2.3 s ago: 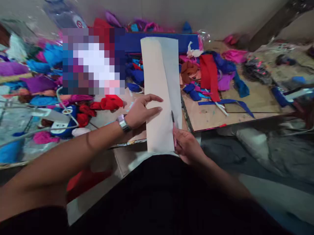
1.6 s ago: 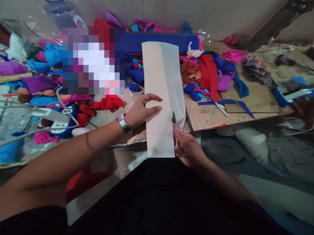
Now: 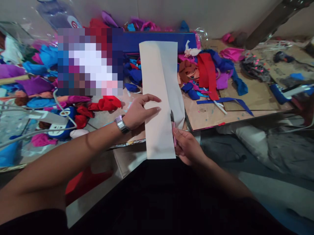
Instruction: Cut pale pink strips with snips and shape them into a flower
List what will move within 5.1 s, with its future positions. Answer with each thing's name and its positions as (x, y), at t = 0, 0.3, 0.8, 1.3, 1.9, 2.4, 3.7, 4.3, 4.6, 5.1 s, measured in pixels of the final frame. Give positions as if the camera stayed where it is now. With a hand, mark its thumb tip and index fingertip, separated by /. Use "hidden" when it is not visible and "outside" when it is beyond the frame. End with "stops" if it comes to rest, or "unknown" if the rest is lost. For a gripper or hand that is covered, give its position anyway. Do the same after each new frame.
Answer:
pale pink sheet: (161, 99) (162, 100) (161, 101) (161, 103) (161, 103) (161, 104) (161, 105) (163, 106) (164, 108) (166, 106)
pink-handled snips: (174, 127) (173, 125) (172, 128) (172, 128) (172, 129) (173, 128) (174, 133) (198, 126) (193, 129) (206, 123)
left hand: (161, 109)/(160, 102) (161, 109)/(160, 103) (158, 104)/(158, 98) (161, 109)/(160, 102) (157, 103)/(159, 100) (159, 105)/(159, 102) (159, 107)/(159, 101) (161, 110)/(162, 101) (160, 107)/(161, 97) (162, 112)/(163, 103)
right hand: (171, 127)/(175, 140) (172, 125)/(174, 138) (171, 128)/(172, 142) (171, 126)/(173, 139) (171, 126)/(169, 137) (171, 126)/(164, 131) (173, 133)/(166, 138) (196, 127)/(189, 128) (193, 129)/(186, 134) (201, 126)/(197, 128)

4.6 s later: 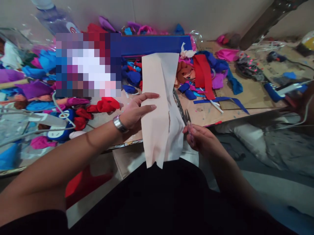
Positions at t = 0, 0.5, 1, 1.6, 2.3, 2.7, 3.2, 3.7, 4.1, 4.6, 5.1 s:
pink-handled snips: (189, 127) (202, 121) (176, 136) (176, 130) (175, 130) (174, 129) (175, 130) (175, 131) (175, 131) (175, 130) (175, 128)
left hand: (157, 107)/(158, 97) (159, 112)/(161, 104) (161, 113)/(162, 103) (162, 114)/(162, 105) (162, 115)/(163, 106) stops
right hand: (190, 128)/(183, 132) (197, 124)/(193, 127) (175, 136)/(168, 141) (174, 132)/(168, 136) (173, 131)/(168, 136) (173, 130)/(169, 136) (174, 131)/(169, 137) (174, 130)/(171, 138) (173, 130)/(169, 138) (173, 128)/(169, 135) (172, 125)/(169, 133)

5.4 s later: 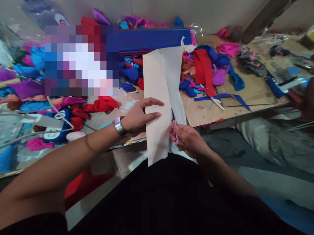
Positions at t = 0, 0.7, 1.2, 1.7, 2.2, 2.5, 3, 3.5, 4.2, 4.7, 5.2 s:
left hand: (161, 114)/(162, 105) (161, 114)/(161, 107) (161, 114)/(161, 107) (161, 114)/(161, 107) (162, 115)/(162, 109) (161, 114)/(161, 107) (162, 116)/(162, 109) (158, 106)/(161, 101) (159, 109)/(160, 106) stops

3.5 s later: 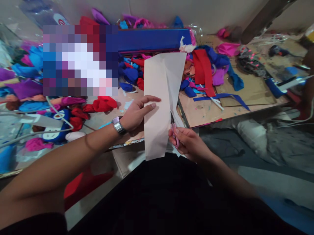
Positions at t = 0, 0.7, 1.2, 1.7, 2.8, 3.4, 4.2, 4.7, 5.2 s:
pink-handled snips: (174, 130) (174, 131) (174, 130) (174, 130) (173, 132) (174, 133) (187, 99) (194, 64) (178, 102)
left hand: (158, 106)/(160, 101) (159, 109)/(160, 106) (159, 109)/(160, 107) (159, 110)/(160, 105) (159, 111)/(159, 104) (159, 111)/(159, 100) (157, 107)/(157, 91) (157, 111)/(154, 85) (153, 105)/(146, 81)
right hand: (172, 127)/(169, 136) (172, 129)/(168, 137) (171, 129)/(168, 136) (171, 128)/(169, 136) (172, 130)/(168, 138) (173, 132)/(169, 140) (188, 92)/(183, 96) (192, 54)/(189, 65) unknown

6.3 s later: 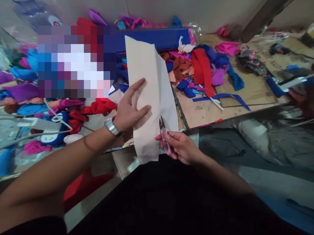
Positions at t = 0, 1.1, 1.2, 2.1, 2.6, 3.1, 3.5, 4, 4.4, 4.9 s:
pink-handled snips: (164, 136) (164, 134) (164, 134) (165, 134) (166, 132) stops
left hand: (152, 108)/(144, 80) (153, 110)/(146, 83) (153, 110)/(146, 83) (154, 111)/(147, 83) (154, 112)/(148, 84) (155, 113)/(149, 84) (156, 114)/(150, 86) (157, 115)/(151, 86) stops
right hand: (163, 133)/(156, 140) (162, 136)/(158, 141) (162, 136)/(159, 141) (162, 134)/(158, 139) (162, 133)/(161, 139) (163, 129)/(160, 136) stops

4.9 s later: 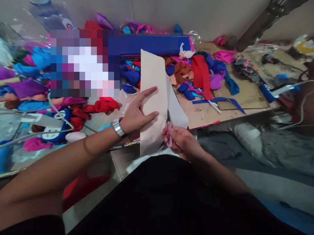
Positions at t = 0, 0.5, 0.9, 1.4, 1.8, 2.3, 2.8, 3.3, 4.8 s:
pale pink sheet: (158, 103) (159, 103) (159, 104) (157, 108) (153, 108) (153, 108) (153, 106) stops
left hand: (160, 116)/(156, 88) (161, 116)/(157, 88) (161, 117)/(157, 88) (156, 106)/(152, 86) (158, 109)/(152, 87) (158, 110)/(152, 87) (160, 111)/(158, 93) (158, 108)/(155, 90) (160, 113)/(156, 91)

